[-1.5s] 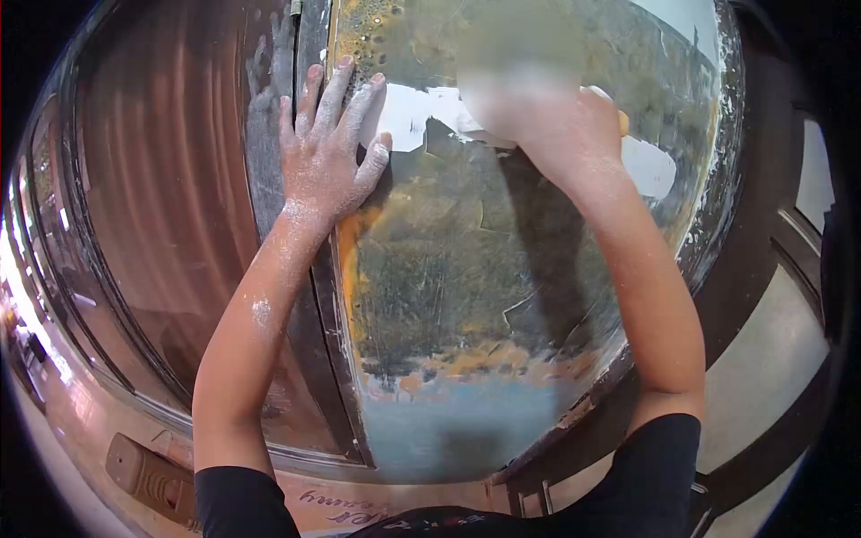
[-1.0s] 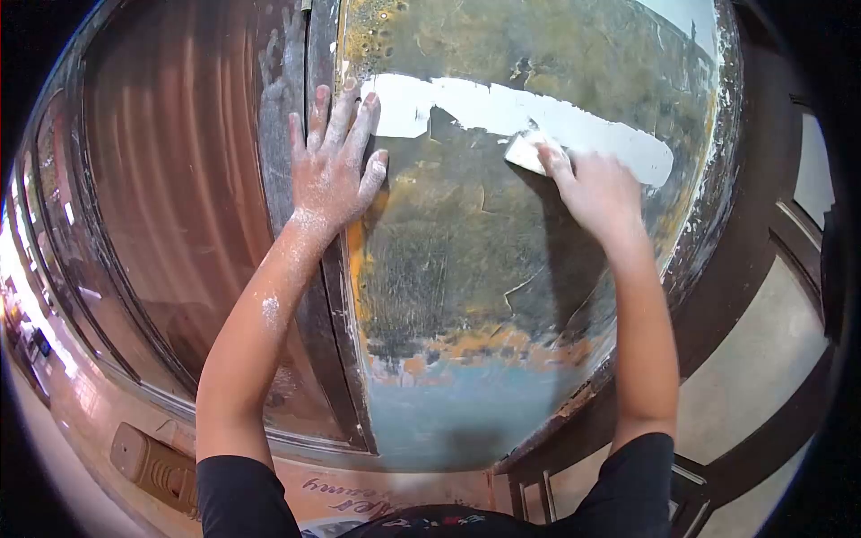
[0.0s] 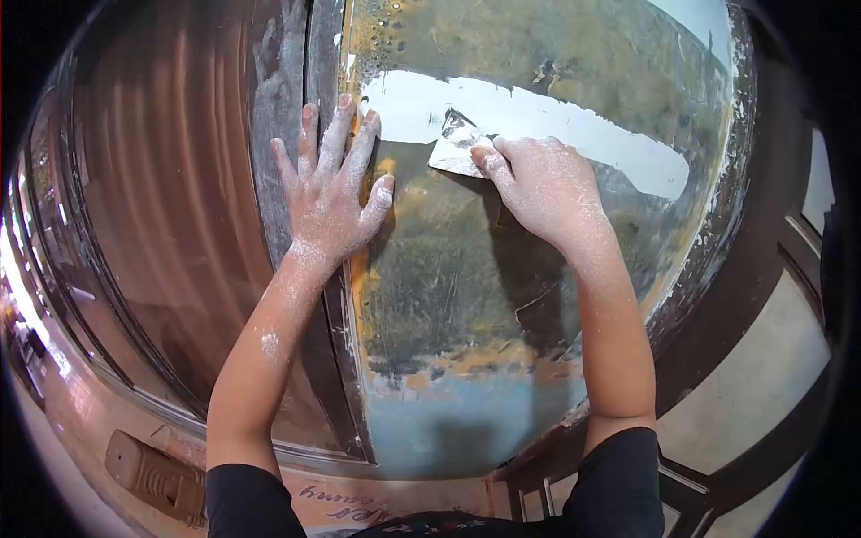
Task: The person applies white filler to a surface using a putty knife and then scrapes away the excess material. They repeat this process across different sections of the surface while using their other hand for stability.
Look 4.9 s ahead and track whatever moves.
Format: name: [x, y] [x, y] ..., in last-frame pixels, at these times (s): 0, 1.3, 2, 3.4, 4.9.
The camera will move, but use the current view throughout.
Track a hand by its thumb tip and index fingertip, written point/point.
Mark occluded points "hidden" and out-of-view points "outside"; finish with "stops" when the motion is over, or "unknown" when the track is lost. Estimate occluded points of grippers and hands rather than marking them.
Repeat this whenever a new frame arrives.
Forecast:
putty knife with yellow handle: [498, 161] [495, 155] [505, 156] [529, 306] [510, 225]
left hand: [379, 177]/[370, 114] [378, 178]/[370, 115] [377, 181]/[367, 116] [415, 197]/[402, 138] [451, 134]/[456, 73]
right hand: [484, 149]/[507, 170] [479, 146]/[504, 164] [491, 146]/[509, 162] [530, 296]/[513, 290] [512, 256]/[491, 249]

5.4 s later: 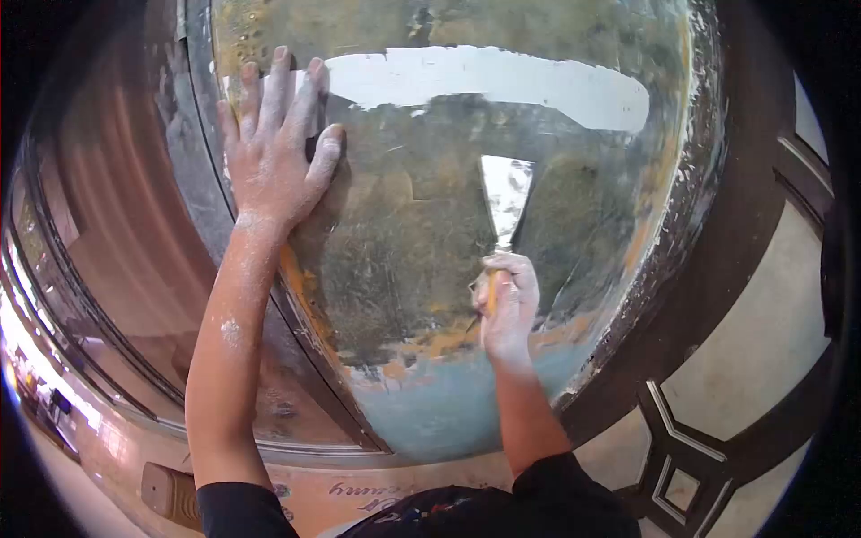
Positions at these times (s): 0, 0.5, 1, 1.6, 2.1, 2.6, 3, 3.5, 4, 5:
putty knife with yellow handle: [504, 239] [590, 234] [629, 202] [637, 184] [634, 212] [634, 190] [637, 169] [615, 220] [609, 187] [596, 188]
left hand: [329, 125]/[319, 61] [442, 160]/[440, 88] [544, 139]/[556, 79] [549, 141]/[550, 83] [539, 148]/[546, 90] unknown
right hand: [508, 271]/[484, 262] [582, 251]/[599, 206] [627, 212]/[630, 173] [633, 194]/[640, 152] [631, 217]/[636, 181] [630, 194]/[635, 154] [637, 174]/[639, 136] [609, 221]/[615, 179] [598, 189]/[602, 142] [585, 194]/[591, 142]

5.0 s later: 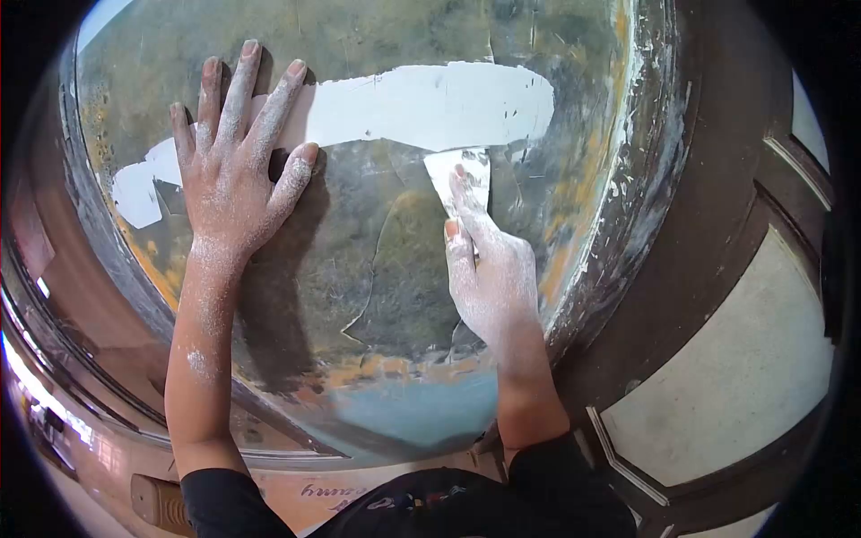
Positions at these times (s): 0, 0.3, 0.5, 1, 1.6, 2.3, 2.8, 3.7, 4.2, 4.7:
putty knife with yellow handle: [467, 226] [463, 219] [463, 220] [456, 218] [482, 222] [507, 219] [523, 204] [547, 211] [551, 201] [533, 244]
right hand: [454, 233]/[459, 166] [449, 233]/[459, 161] [448, 232]/[458, 163] [441, 224]/[449, 157] [467, 224]/[477, 166] [493, 221]/[504, 162] [511, 211]/[512, 165] [538, 209]/[537, 164] [542, 201]/[543, 157] [519, 249]/[529, 195]

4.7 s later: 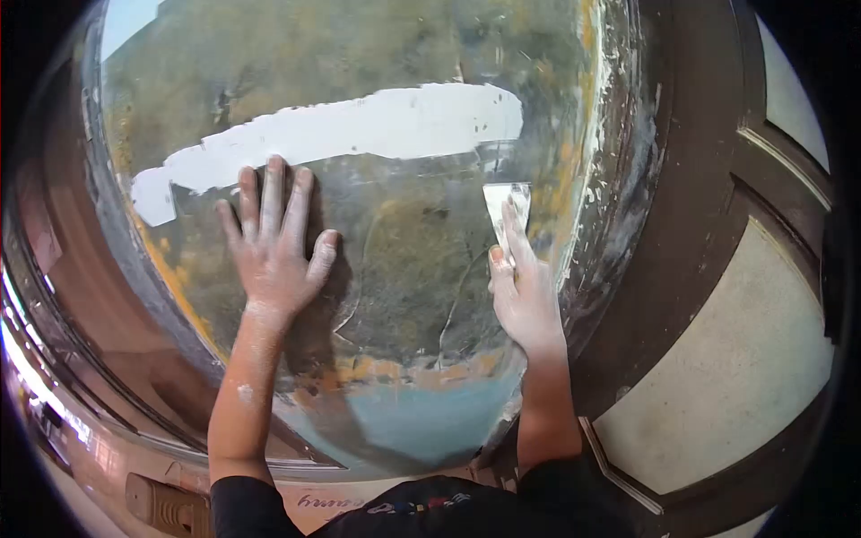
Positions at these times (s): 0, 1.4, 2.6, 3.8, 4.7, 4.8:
putty knife with yellow handle: [510, 249] [452, 278] [423, 251] [473, 236] [512, 226] [511, 215]
left hand: [326, 232]/[302, 172] [337, 161]/[347, 98] [341, 213]/[340, 153] [333, 229]/[326, 169] [353, 167]/[345, 102] [352, 165]/[342, 103]
right hand: [497, 254]/[506, 204] [442, 318]/[448, 267] [420, 286]/[423, 240] [471, 272]/[471, 227] [510, 263]/[509, 218] [509, 251]/[508, 208]

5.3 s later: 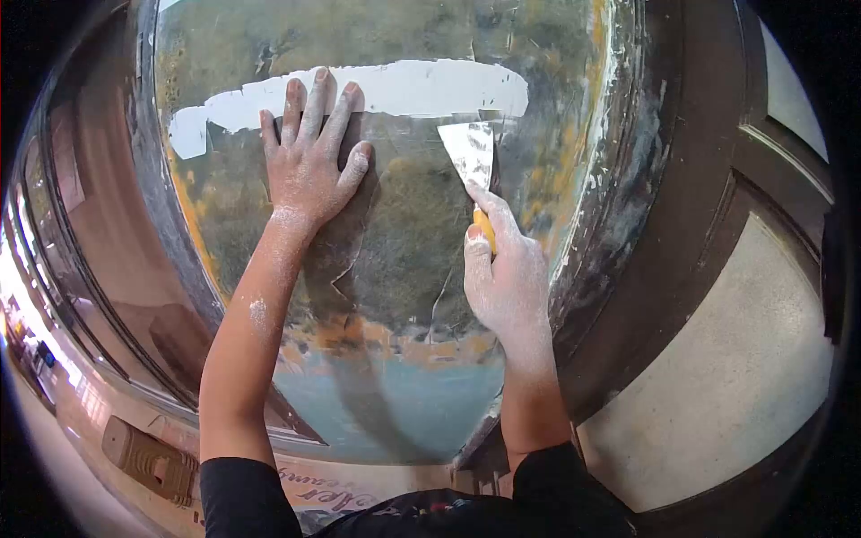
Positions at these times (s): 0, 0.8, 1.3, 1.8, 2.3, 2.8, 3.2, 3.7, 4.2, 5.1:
putty knife with yellow handle: [478, 192] [428, 185] [408, 188] [394, 199] [426, 271] [358, 306] [271, 310] [230, 281] [209, 228] [200, 218]
left hand: [363, 141]/[351, 85] [286, 131]/[280, 80] [287, 140]/[277, 87] [280, 165]/[272, 112] [320, 282]/[309, 238] [359, 335]/[359, 302] [276, 323]/[285, 309] [235, 303]/[212, 262] [215, 245]/[204, 203] [201, 237]/[198, 192]
right hand: [478, 230]/[477, 186] [422, 221]/[431, 182] [399, 226]/[411, 184] [385, 233]/[404, 181] [416, 299]/[422, 288] [369, 322]/[360, 332] [316, 316]/[313, 296] [276, 49]/[267, 28] [286, 27]/outside [288, 27]/outside

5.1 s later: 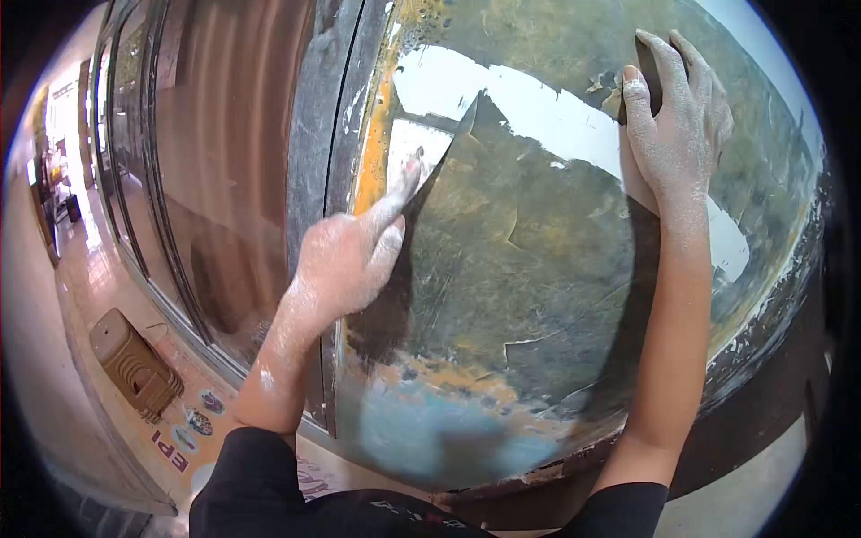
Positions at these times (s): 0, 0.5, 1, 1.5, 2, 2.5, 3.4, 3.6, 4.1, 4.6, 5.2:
putty knife with yellow handle: [393, 202] [386, 197] [384, 182] [397, 187] [404, 190] [392, 190] [388, 202] [393, 181] [396, 146] [446, 178] [576, 317]
left hand: [383, 226]/[403, 165] [378, 221]/[398, 163] [377, 210]/[397, 147] [392, 215]/[412, 146] [398, 218]/[419, 153] [381, 222]/[404, 154] [388, 229]/[407, 170] [390, 204]/[408, 140] [392, 166]/[411, 105] [450, 201]/[465, 131] [573, 331]/[600, 276]
right hand: [639, 71]/[644, 32] [637, 70]/[644, 32] [638, 70]/[645, 32] [637, 70]/[646, 34] [636, 73]/[645, 37] [637, 74]/[646, 38] [610, 126]/[628, 77] [548, 245]/[569, 196] [548, 311]/[557, 271] [544, 330]/[565, 286] [574, 342]/[594, 294]

